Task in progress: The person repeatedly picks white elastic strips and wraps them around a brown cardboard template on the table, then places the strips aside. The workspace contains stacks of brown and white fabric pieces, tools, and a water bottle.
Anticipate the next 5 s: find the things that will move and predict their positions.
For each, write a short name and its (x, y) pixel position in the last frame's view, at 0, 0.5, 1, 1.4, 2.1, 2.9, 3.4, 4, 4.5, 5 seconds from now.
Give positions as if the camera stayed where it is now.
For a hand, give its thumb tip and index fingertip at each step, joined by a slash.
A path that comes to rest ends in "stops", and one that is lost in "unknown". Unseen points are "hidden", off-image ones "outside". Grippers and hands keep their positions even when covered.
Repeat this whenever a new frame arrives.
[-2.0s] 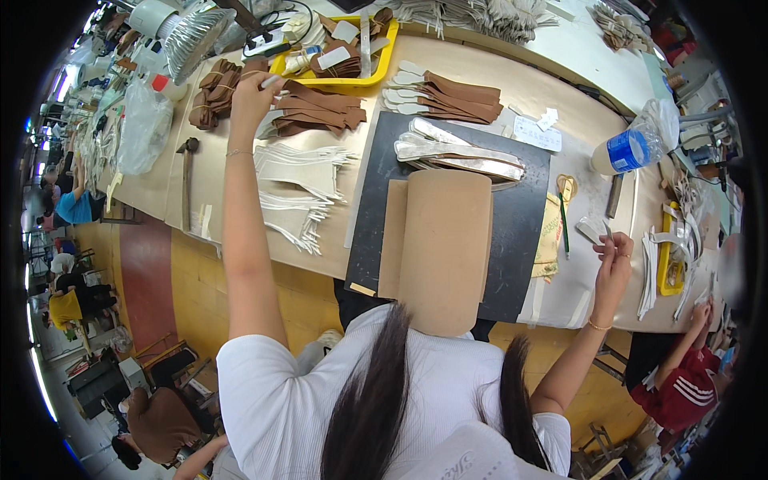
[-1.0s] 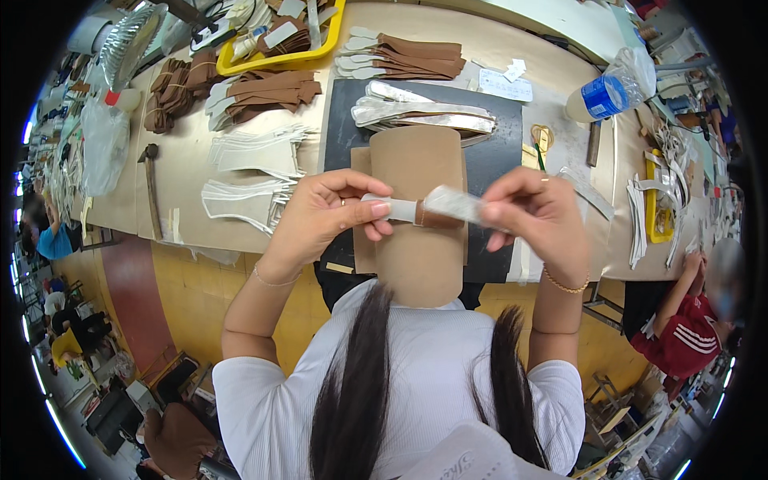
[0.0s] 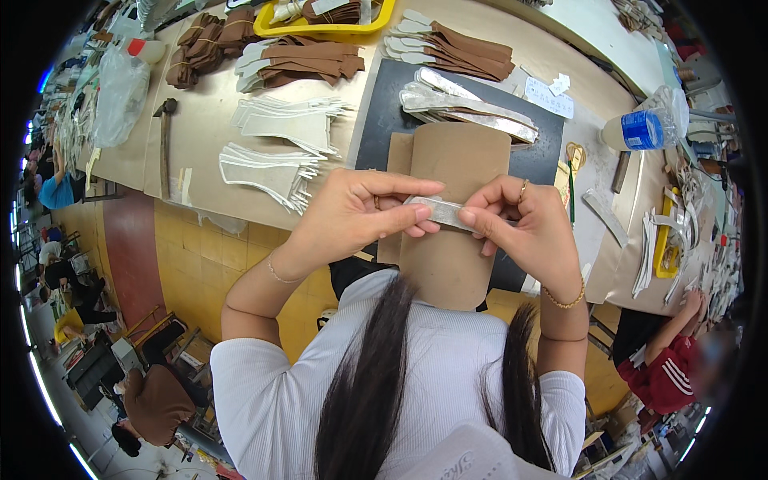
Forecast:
brown strap with grey tip: (466, 216) (469, 208) (469, 210) (469, 210) (447, 218) (420, 225) (435, 222) (438, 212) (459, 210) (440, 213)
white backing strip: (456, 215) (467, 222) (470, 220) (472, 218) (475, 219) (495, 223) (497, 225) (466, 223) (525, 228) (492, 226)
left hand: (423, 211)/(436, 187) (420, 208)/(432, 187) (411, 205)/(411, 165) (415, 205)/(403, 152) (370, 201)/(364, 153) (383, 202)/(380, 156) (386, 201)/(381, 154) (384, 203)/(381, 156) (382, 200)/(373, 155) (387, 200)/(380, 156)
right hand: (465, 214)/(473, 215) (480, 223)/(482, 215) (489, 224)/(500, 212) (485, 223)/(502, 206) (510, 232)/(520, 208) (496, 224)/(495, 218) (492, 223)/(490, 220) (536, 246)/(540, 208) (421, 287)/(435, 218) (490, 269)/(513, 215)

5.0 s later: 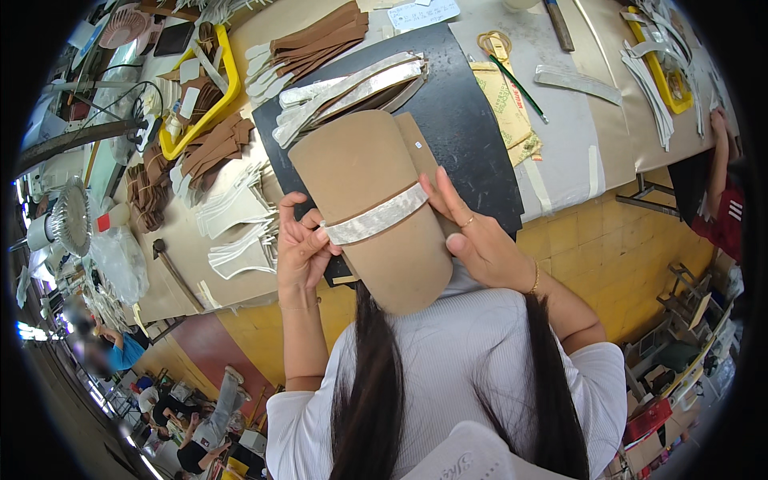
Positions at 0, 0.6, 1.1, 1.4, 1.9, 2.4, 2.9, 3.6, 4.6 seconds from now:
brown strap with grey tip: (378, 208) (376, 193) (344, 87) (340, 76) (334, 60) (329, 47) (318, 41) (331, 105) hidden
white backing strip: (380, 218) (376, 205) (328, 78) (335, 90) (307, 46) (307, 46) (306, 30) (329, 91) (353, 88)
left hand: (326, 227)/(303, 191) (295, 222)/(283, 195) (257, 142)/(256, 124) (281, 134)/(276, 124) (242, 134)/(242, 127) (321, 82)/(309, 83) (300, 62)/(290, 47) (287, 119)/(288, 105) (175, 183)/(173, 180)
right hand: (445, 241)/(445, 164) (562, 115)/(495, 73) (506, 30)/(454, 16) (514, 42)/(481, 31) (564, 90)/(561, 73) (463, 41)/(454, 24) (328, 38)/(324, 21) (372, 77)/(364, 66) (567, 90)/(568, 76)

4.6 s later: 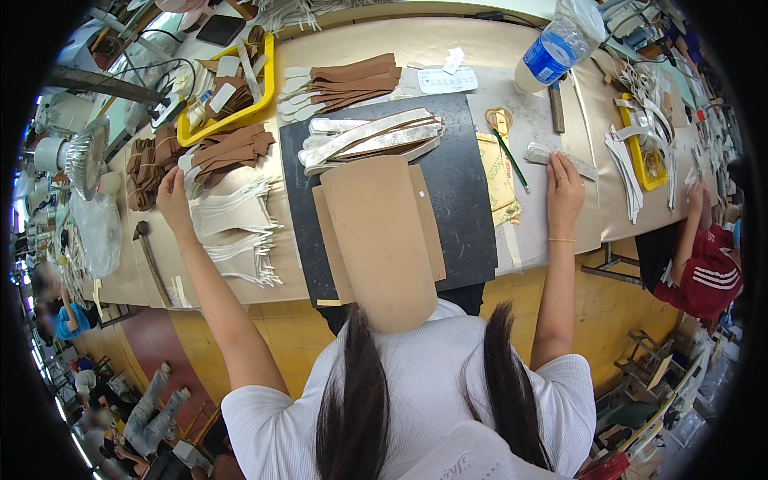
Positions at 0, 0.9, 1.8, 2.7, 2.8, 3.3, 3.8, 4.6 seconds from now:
brown strap with grey tip: hidden hidden (189, 72) (392, 242) (384, 258) (376, 263) (380, 239) (385, 239)
white backing strip: (559, 160) hidden hidden (439, 224) (398, 239) (377, 249) (379, 251) (384, 250)
left hand: (178, 172)/(176, 169) (208, 151)/(191, 157) (209, 108)/(211, 98) (337, 238)/(353, 230) (328, 233)/(351, 231) (339, 258)/(349, 234) (337, 257)/(348, 234) (334, 254)/(333, 231)
right hand: (550, 165)/(553, 154) (589, 161)/(593, 149) (559, 138)/(564, 129) (443, 216)/(449, 213) (411, 236)/(422, 233) (378, 243)/(395, 244) (389, 248)/(399, 243) (400, 243)/(415, 236)

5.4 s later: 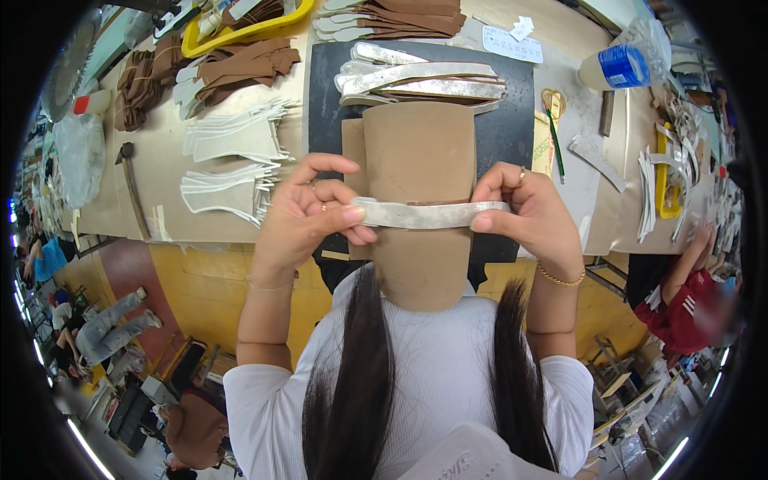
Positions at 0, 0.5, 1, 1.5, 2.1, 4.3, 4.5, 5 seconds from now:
brown strap with grey tip: (432, 204) (424, 206) (427, 210) (420, 206) (423, 208) (404, 217) stops
white backing strip: (430, 216) (412, 224) (422, 233) (431, 226) (431, 228) (384, 234) (379, 231) (370, 229)
left hand: (352, 209)/(348, 164) (333, 204)/(327, 157) (325, 209)/(311, 155) (328, 210)/(311, 156) (343, 203)/(330, 155) (339, 203)/(323, 153) stops
right hand: (468, 217)/(482, 209) (477, 219)/(487, 223) (483, 237)/(500, 239) (485, 225)/(503, 232) (482, 219)/(497, 222) (462, 214)/(470, 215) (471, 207)/(463, 214) (461, 207)/(459, 212)

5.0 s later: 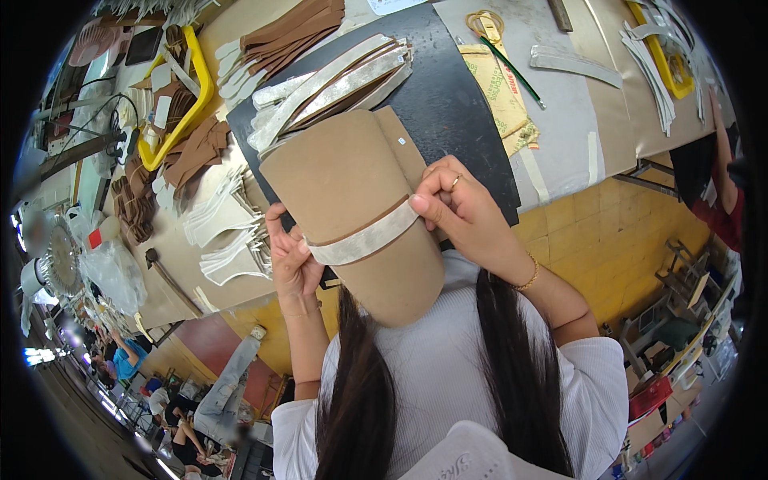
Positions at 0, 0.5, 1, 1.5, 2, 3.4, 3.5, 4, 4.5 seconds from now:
brown strap with grey tip: (366, 227) (368, 208) (347, 213) (388, 230) (321, 106) hidden hidden hidden hidden
white backing strip: (368, 240) (372, 220) (348, 232) (380, 217) (308, 91) stops
brown strap with grey tip: hidden hidden hidden hidden hidden (185, 155) (185, 151) (156, 149) (382, 233)
white backing strip: hidden hidden hidden hidden hidden hidden hidden (628, 45) (519, 122)
left hand: (303, 243)/(278, 199) (305, 244)/(281, 203) (309, 239)/(283, 209) (314, 233)/(296, 200) (232, 173)/(233, 150) (165, 175)/(158, 181) (166, 173)/(160, 178) (131, 192)/(129, 175) (308, 243)/(312, 225)
right hand: (413, 200)/(422, 201) (394, 262)/(367, 212) (382, 314)/(339, 240) (450, 223)/(439, 151) (420, 37)/(416, 10) (595, 61)/(593, 51) (616, 63)/(619, 56) (629, 61)/(629, 45) (539, 115)/(538, 106)

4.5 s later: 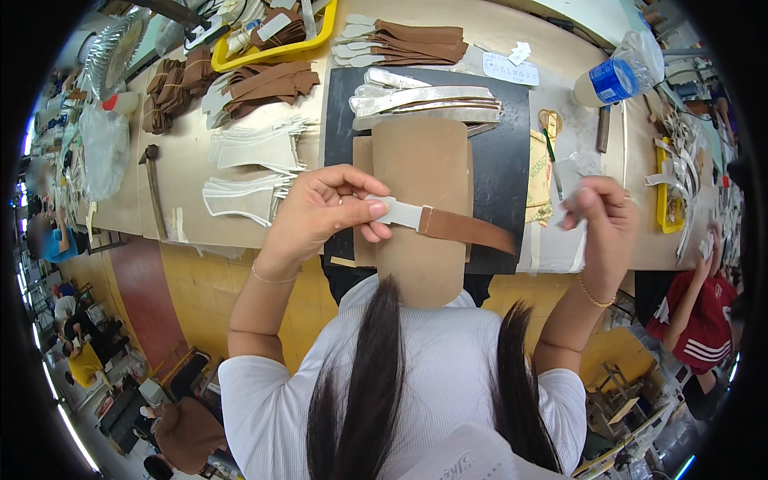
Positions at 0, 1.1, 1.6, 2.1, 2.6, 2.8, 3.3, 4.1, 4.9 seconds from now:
brown strap with grey tip: (444, 224) hidden (426, 209) (424, 212) (431, 216) (429, 216) (422, 220) (410, 228) (376, 211)
white backing strip: (568, 192) (416, 220) (430, 223) (428, 226) (428, 228) (428, 228) (420, 232) (408, 238) (381, 223)
left hand: (379, 202)/(384, 192) (376, 219)/(388, 193) (372, 212)/(380, 191) (366, 213)/(369, 185) (368, 210)/(363, 176) (364, 212)/(357, 174) (336, 212)/(327, 174) (345, 211)/(336, 171) (346, 204)/(335, 171)
right hand: (583, 192)/(582, 188) (421, 214)/(437, 222) (448, 226)/(458, 218) (450, 226)/(457, 224) (446, 225)/(465, 222) (447, 229)/(466, 218) (474, 237)/(482, 243) (460, 225)/(458, 238) (435, 265)/(441, 211)

